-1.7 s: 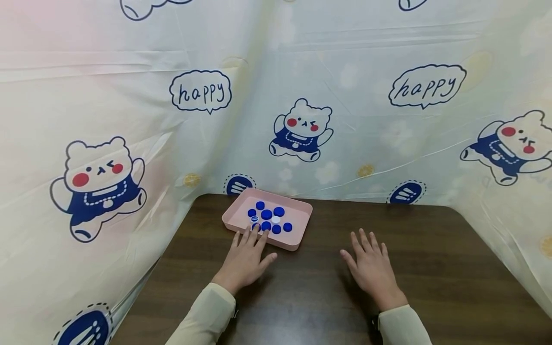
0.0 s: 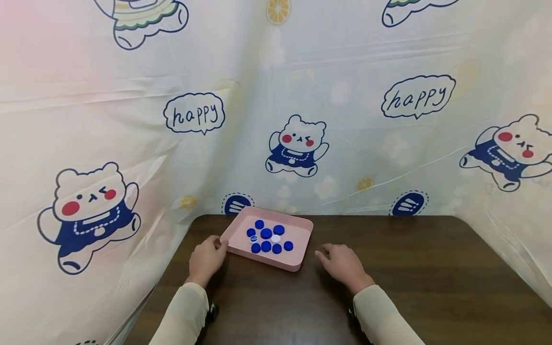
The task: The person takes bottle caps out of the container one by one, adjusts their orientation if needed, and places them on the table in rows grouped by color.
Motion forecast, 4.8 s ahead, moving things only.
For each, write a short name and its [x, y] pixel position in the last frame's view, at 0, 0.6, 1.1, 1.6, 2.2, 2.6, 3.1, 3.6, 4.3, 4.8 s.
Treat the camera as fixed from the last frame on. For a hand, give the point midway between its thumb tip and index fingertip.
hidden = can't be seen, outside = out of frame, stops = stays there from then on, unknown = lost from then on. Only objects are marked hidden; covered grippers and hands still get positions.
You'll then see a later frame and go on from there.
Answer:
pink plastic tray: [267, 239] [267, 239] [268, 237] [267, 238] [267, 238] [270, 240] [273, 243] [278, 246] [290, 250] [302, 251]
left hand: [213, 241] [209, 239] [211, 239] [212, 238] [213, 240] [214, 244] [218, 249] [221, 254] [232, 259] [243, 265]
right hand: [311, 252] [302, 245] [304, 239] [301, 238] [301, 241] [305, 243] [310, 244] [314, 246] [325, 249] [335, 248]

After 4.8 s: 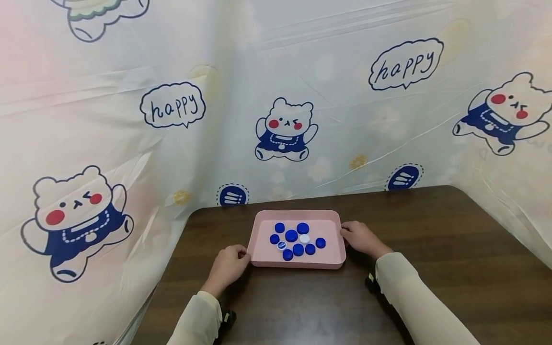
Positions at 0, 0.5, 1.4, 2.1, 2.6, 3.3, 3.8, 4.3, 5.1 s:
pink plastic tray: [297, 238] [306, 239] [314, 240] stops
left hand: [240, 256] [252, 262] [263, 264] [261, 249] [260, 229] stops
right hand: [331, 231] [341, 229] [351, 229] [352, 229] [351, 230] [352, 230] [351, 230] [352, 221] [301, 242]

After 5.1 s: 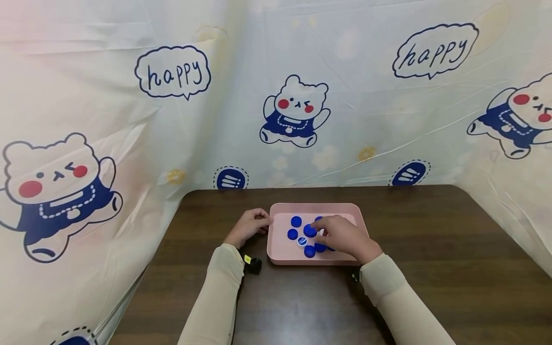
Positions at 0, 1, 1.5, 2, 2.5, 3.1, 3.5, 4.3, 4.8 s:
blue bottle cap: [320, 247] [320, 245] [320, 241] [315, 236] [307, 238] [300, 242] [295, 245] [280, 259] [273, 268]
right hand: [305, 235] [310, 248] [309, 244] [303, 240] [295, 240] [287, 244] [283, 248] [268, 262] [261, 271]

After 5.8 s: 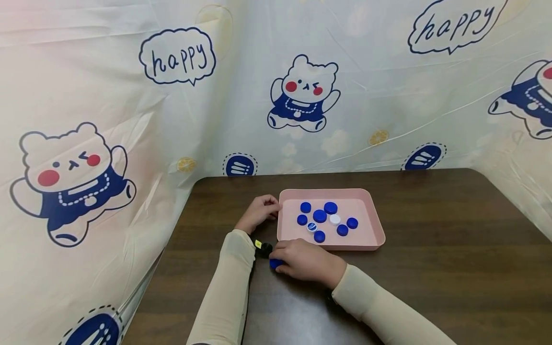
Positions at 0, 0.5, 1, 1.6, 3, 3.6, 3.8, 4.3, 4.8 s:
right hand: [264, 267] [264, 271] [263, 273] [262, 273] [302, 228] [308, 235] stops

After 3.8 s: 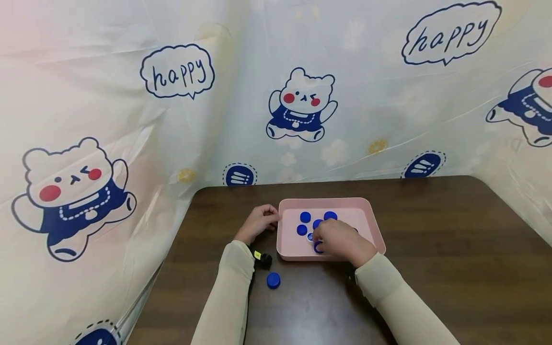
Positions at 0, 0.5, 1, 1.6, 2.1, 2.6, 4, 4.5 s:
blue bottle cap: [318, 247] [318, 247] [319, 246] [320, 246] [320, 246] [320, 238] [299, 245] [291, 258]
right hand: [307, 246] [309, 247] [310, 248] [310, 249] [309, 248] [309, 241] [285, 249] [278, 263]

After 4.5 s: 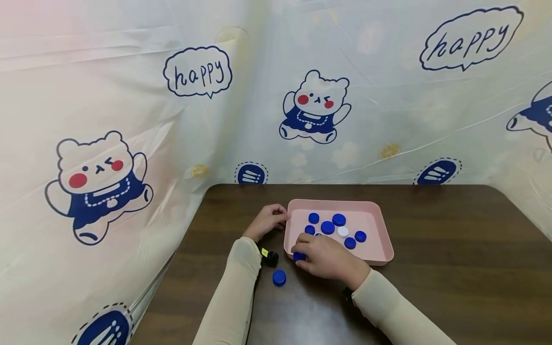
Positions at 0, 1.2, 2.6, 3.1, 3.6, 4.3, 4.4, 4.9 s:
blue bottle cap: [299, 256] [292, 271] [292, 277] stops
right hand: [286, 261] [280, 273] [282, 280] stops

